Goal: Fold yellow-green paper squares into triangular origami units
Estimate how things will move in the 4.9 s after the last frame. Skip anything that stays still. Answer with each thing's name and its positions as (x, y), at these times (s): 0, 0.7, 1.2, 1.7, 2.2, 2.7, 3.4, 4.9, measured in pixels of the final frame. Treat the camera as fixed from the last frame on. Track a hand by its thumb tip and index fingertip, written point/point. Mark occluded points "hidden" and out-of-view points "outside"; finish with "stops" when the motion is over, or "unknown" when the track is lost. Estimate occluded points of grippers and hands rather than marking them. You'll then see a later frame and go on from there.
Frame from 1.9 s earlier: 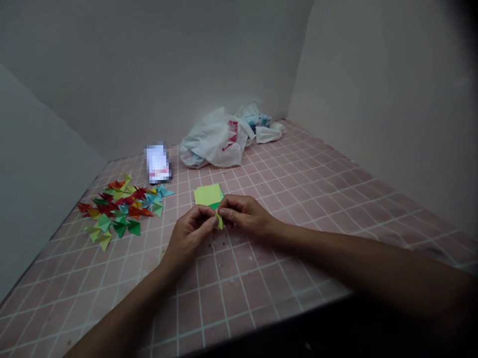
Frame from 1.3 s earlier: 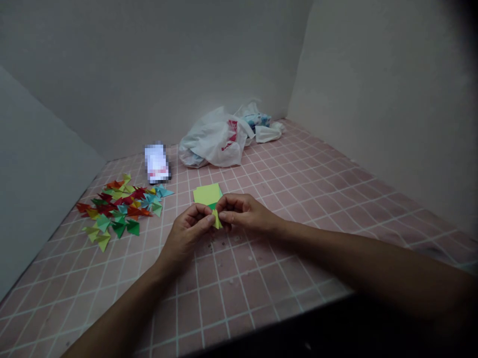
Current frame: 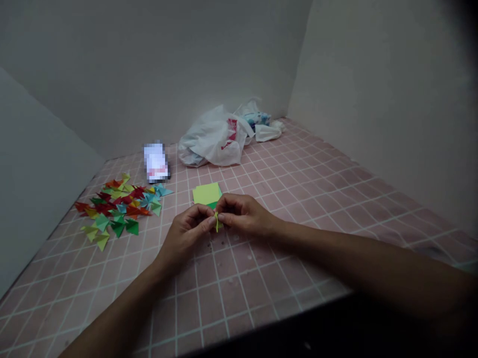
yellow-green folded origami paper: (217, 220) (219, 223) (221, 230) (221, 230) (221, 220) (218, 217) (214, 211) (214, 216)
right hand: (216, 219)/(219, 220) (216, 217)/(220, 220) (214, 219)/(223, 224) (214, 217)/(222, 223) (217, 210)/(222, 214) (217, 212)/(225, 216) (217, 214)/(218, 214) (212, 223)/(226, 227)

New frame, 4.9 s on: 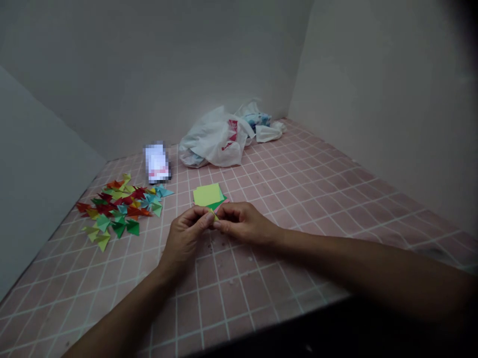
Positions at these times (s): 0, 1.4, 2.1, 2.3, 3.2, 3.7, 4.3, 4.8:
left hand: (214, 215)/(212, 217) (215, 217)/(212, 224) (216, 215)/(213, 228) (215, 213)/(212, 225) (216, 217)/(215, 225) (218, 218)/(217, 222) (211, 215)/(210, 228) (213, 215)/(213, 221)
right hand: (213, 225)/(226, 228) (213, 227)/(224, 231) (216, 210)/(222, 224) (215, 210)/(222, 222) (218, 221)/(224, 228) (215, 217)/(223, 227) (213, 229)/(225, 234) (216, 213)/(221, 222)

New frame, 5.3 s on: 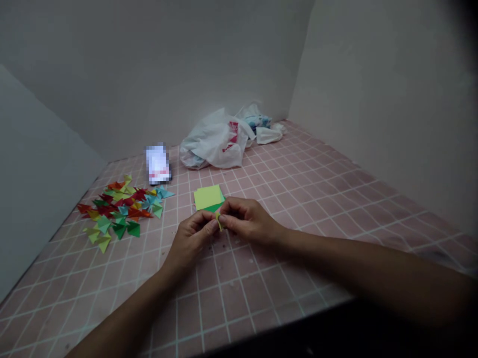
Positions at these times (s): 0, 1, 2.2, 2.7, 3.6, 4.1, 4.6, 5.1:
left hand: (219, 221)/(220, 224) (216, 221)/(214, 227) (216, 218)/(213, 221) (214, 218)/(211, 220) (220, 222)/(215, 228) (224, 225)/(218, 231) (219, 219)/(215, 228) (218, 219)/(212, 229)
right hand: (219, 219)/(222, 224) (219, 224)/(224, 232) (219, 221)/(217, 226) (215, 225)/(219, 230) (214, 220)/(223, 221) (218, 208)/(224, 224) (219, 203)/(223, 219) (216, 216)/(221, 221)

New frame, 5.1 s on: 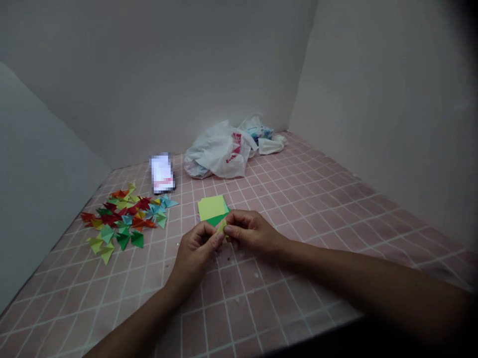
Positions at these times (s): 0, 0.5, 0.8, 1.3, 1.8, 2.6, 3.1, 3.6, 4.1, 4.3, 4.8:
yellow-green folded origami paper: (223, 226) (222, 234) (221, 236) (221, 232) (223, 234) (223, 234) (224, 236) (225, 239) (224, 238) (224, 239) (223, 232)
left hand: (225, 232)/(218, 242) (221, 229)/(219, 238) (221, 230)/(218, 236) (220, 227)/(219, 231) (222, 229)/(215, 231) (224, 233)/(220, 231) (223, 234)/(221, 233) (223, 236)/(222, 236) (224, 235)/(222, 235) (223, 235)/(221, 236) (224, 236)/(218, 234)

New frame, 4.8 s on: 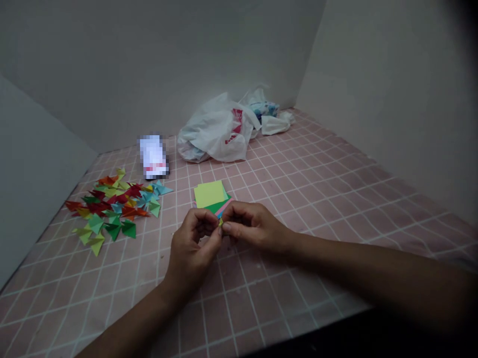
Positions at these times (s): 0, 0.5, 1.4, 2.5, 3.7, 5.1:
right hand: (222, 229)/(225, 231) (225, 227)/(226, 232) (226, 217)/(223, 226) (224, 218)/(225, 226) (224, 214)/(225, 220) (221, 218)/(222, 223)

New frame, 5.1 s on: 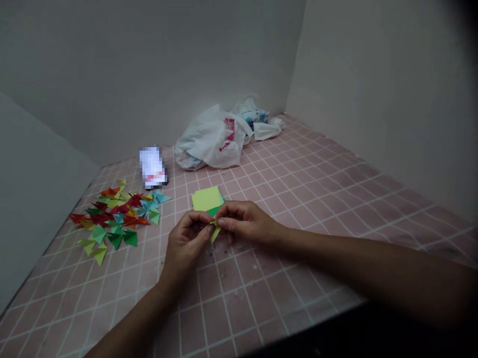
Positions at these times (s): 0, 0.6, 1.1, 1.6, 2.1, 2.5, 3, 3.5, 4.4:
yellow-green folded origami paper: (215, 228) (217, 226) (220, 224) (214, 223) stops
left hand: (215, 225)/(210, 222) (217, 227)/(215, 222) (217, 229)/(220, 227) (217, 226)/(209, 221) (213, 222)/(211, 218) (212, 220)/(212, 222) (210, 219)/(211, 221) (210, 219)/(211, 220) (214, 222)/(204, 220)
right hand: (216, 222)/(218, 227) (218, 221)/(220, 226) (218, 217)/(223, 222) (219, 227)/(219, 225) (223, 219)/(222, 218) (225, 218)/(223, 219) (225, 219)/(223, 221) (227, 219)/(223, 221) (223, 219)/(217, 223)

